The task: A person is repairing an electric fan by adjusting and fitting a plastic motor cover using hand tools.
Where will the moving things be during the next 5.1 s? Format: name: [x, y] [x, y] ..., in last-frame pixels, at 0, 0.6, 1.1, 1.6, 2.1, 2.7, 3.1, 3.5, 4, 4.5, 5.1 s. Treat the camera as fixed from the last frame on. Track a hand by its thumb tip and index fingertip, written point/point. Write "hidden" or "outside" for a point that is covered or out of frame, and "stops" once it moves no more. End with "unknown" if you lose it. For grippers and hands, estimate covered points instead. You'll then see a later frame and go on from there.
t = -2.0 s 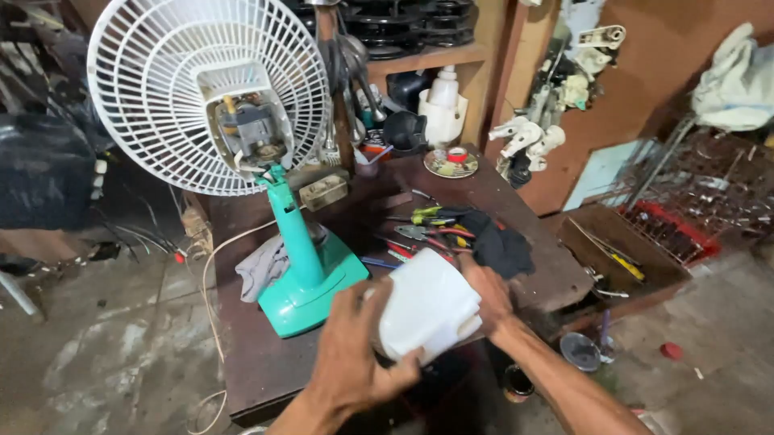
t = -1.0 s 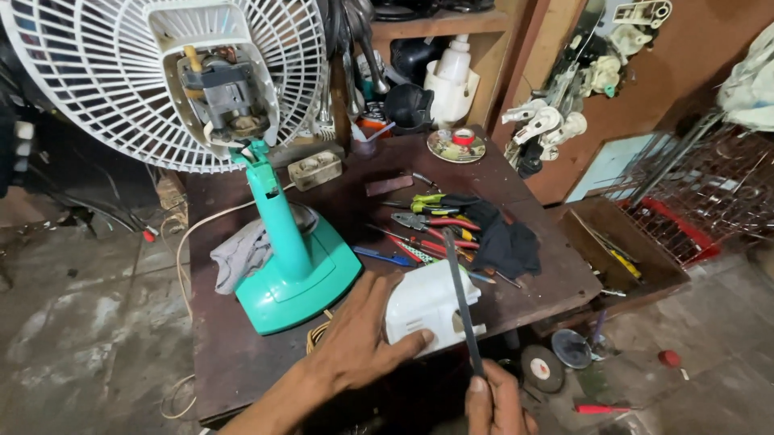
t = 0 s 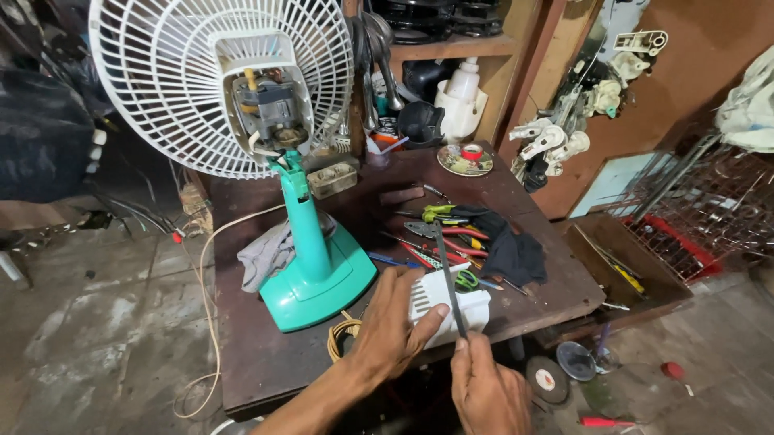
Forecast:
hacksaw blade: [450, 283] [451, 279] [478, 285] [463, 309] [449, 297] [450, 305] [453, 320] [455, 316] [448, 307] [441, 298] [445, 311]
left hand: [440, 309]/[422, 272] [430, 293]/[415, 275] [433, 294]/[416, 277] [433, 295]/[420, 277] [441, 303]/[425, 281] [438, 298]/[422, 279] [433, 290]/[423, 282] [420, 289]/[418, 291] [409, 278]/[408, 272] [404, 279]/[404, 264] [405, 276]/[406, 264]
right hand: [460, 348]/[468, 341] [467, 332]/[443, 331] [489, 352]/[464, 344] [465, 355]/[470, 330] [451, 342]/[462, 324] [451, 356]/[465, 356] [455, 364]/[469, 357] [461, 363]/[474, 365] [449, 356]/[465, 358] [441, 347]/[455, 350] [444, 362]/[461, 358]

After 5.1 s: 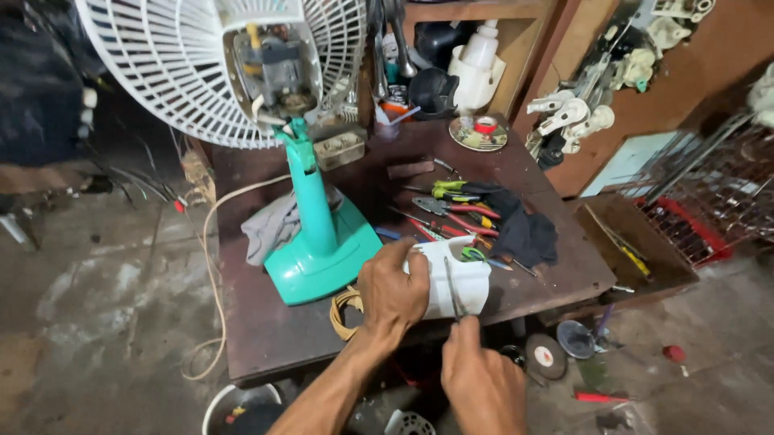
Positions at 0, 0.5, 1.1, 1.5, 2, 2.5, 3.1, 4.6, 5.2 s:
white plastic motor cover: [449, 277] [447, 273] [447, 276] [445, 288] [444, 285] [447, 292] [460, 275] [461, 288] [461, 290]
hacksaw blade: [452, 289] [444, 261] [445, 263] [450, 295] [444, 280] [448, 293] [456, 264] [457, 284] [457, 289]
left hand: [413, 253]/[415, 240] [410, 260]/[416, 249] [409, 262]/[414, 248] [410, 261]/[417, 258] [407, 261]/[413, 259] [409, 268]/[418, 261] [427, 264]/[429, 249] [423, 270]/[423, 274] [420, 272]/[422, 275]
right hand: [449, 339]/[466, 336] [441, 299]/[452, 304] [442, 301]/[453, 309] [447, 342]/[464, 342] [444, 324]/[455, 332] [444, 341]/[460, 342] [454, 297]/[468, 302] [454, 327]/[467, 330] [455, 332]/[467, 336]

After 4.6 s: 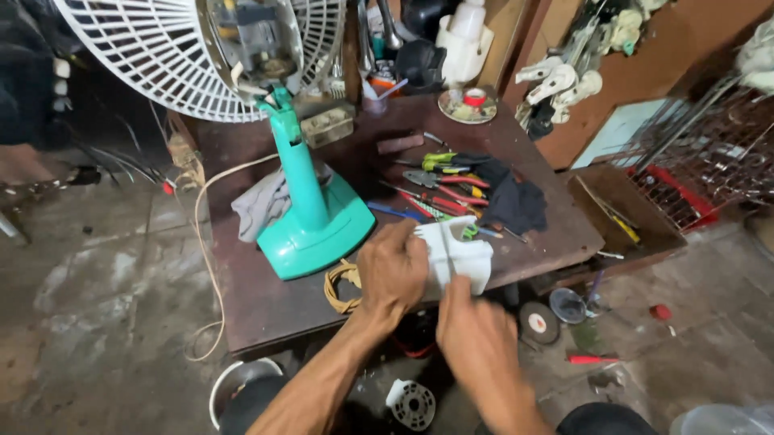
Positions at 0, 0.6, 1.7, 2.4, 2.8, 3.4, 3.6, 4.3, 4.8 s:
hacksaw blade: [447, 254] [448, 258] [449, 274] [455, 263] [452, 255] [453, 257] [452, 251] [450, 254] [495, 265]
left hand: [413, 240]/[414, 244] [410, 242]/[412, 245] [408, 239]/[411, 228] [423, 236]/[423, 224] [417, 238]/[422, 228] [421, 244]/[424, 229] [422, 250]/[425, 232] [424, 263]/[427, 246] [429, 265]/[426, 247]
right hand: [446, 296]/[458, 298] [447, 300]/[459, 304] [453, 325]/[462, 307] [461, 320]/[476, 319] [456, 310]/[468, 307] [457, 313]/[470, 316] [461, 291]/[466, 294] [459, 303]/[465, 307] [483, 313]/[483, 318]

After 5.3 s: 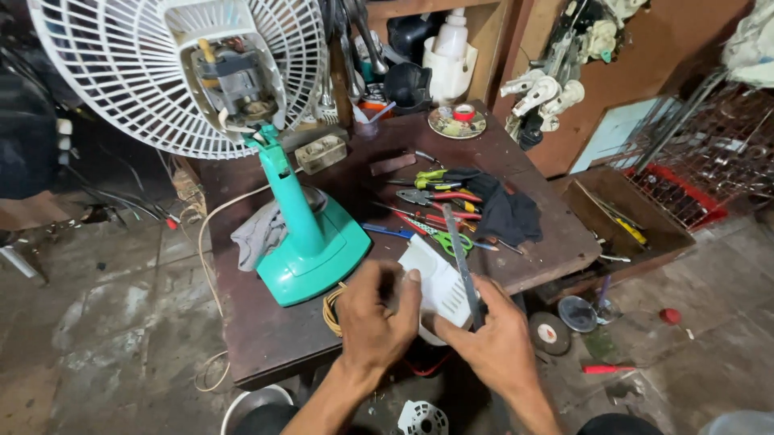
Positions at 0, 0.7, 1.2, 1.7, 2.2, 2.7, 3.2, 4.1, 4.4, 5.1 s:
white plastic motor cover: [433, 288] [435, 277] [433, 278] [432, 275] [431, 275] [437, 278] [442, 279] [444, 288] [448, 290] [480, 321]
hacksaw blade: [462, 265] [463, 274] [448, 281] [441, 270] [445, 288] [449, 287] [449, 281] [465, 335] [467, 322] [490, 362]
left hand: [412, 275]/[401, 278] [447, 297]/[424, 256] [414, 262]/[424, 289] [412, 267]/[426, 284] [411, 257]/[426, 293] [419, 266]/[435, 298] [417, 263]/[431, 293] [427, 276]/[435, 312] [442, 297]/[448, 312] [464, 322]/[459, 342]
right hand: [439, 319]/[454, 281] [473, 325]/[476, 303] [461, 334]/[473, 327] [453, 315]/[465, 321] [457, 346]/[471, 346] [462, 333]/[470, 326] [455, 331]/[465, 326] [472, 379]/[490, 386] [475, 347]/[483, 353] [485, 392]/[497, 396]

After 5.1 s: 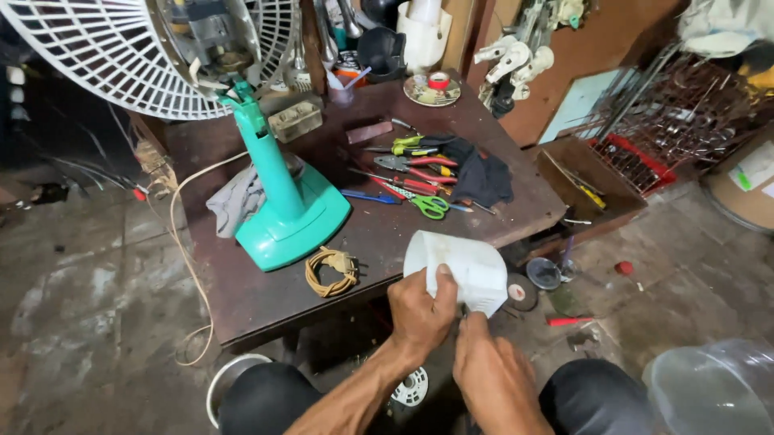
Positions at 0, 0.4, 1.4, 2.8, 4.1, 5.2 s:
white plastic motor cover: [456, 271] [404, 239] [397, 234] [407, 240] stops
hacksaw blade: [466, 309] [421, 269] [417, 265] [427, 284] [424, 284] [416, 243]
left hand: [441, 271]/[437, 291] [397, 231]/[402, 239] [393, 230]/[401, 237] [396, 221]/[405, 238] [389, 215]/[394, 230] [414, 247]/[390, 277]
right hand: [461, 335]/[472, 339] [424, 293]/[429, 289] [433, 288]/[430, 299] [433, 316]/[443, 330] [427, 320]/[438, 338] [425, 279]/[436, 294]

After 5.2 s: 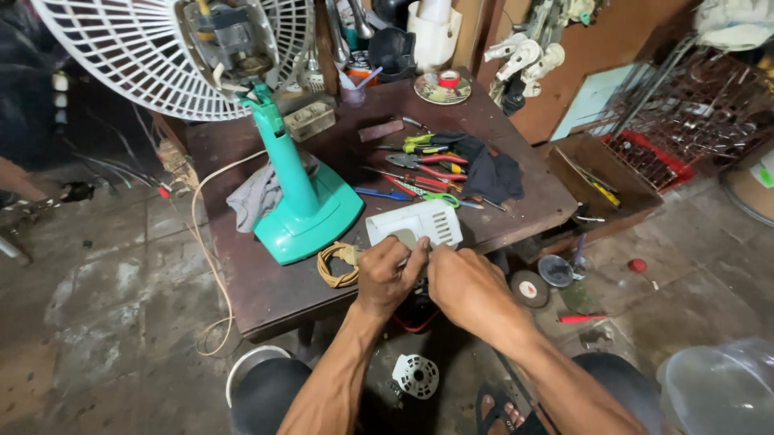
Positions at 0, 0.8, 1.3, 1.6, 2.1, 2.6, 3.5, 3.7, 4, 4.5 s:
hacksaw blade: [427, 237] [428, 246] [433, 272] [435, 262] [439, 269] [436, 263] [423, 229] [424, 225] [421, 237] [417, 226]
left hand: [425, 240]/[401, 270] [414, 211]/[405, 257] [407, 207]/[404, 249] [409, 211]/[412, 249] [420, 222]/[422, 255] [417, 220]/[422, 254] [413, 208]/[414, 226] [416, 207]/[411, 227] [399, 188]/[402, 212] [403, 193]/[402, 216]
right hand: [436, 272]/[446, 287] [445, 280]/[442, 288] [455, 318]/[452, 329] [457, 303]/[458, 325] [472, 314]/[477, 330] [456, 297]/[458, 312] [431, 254]/[438, 269] [435, 255]/[439, 257] [445, 279]/[435, 282] [429, 255]/[435, 280]

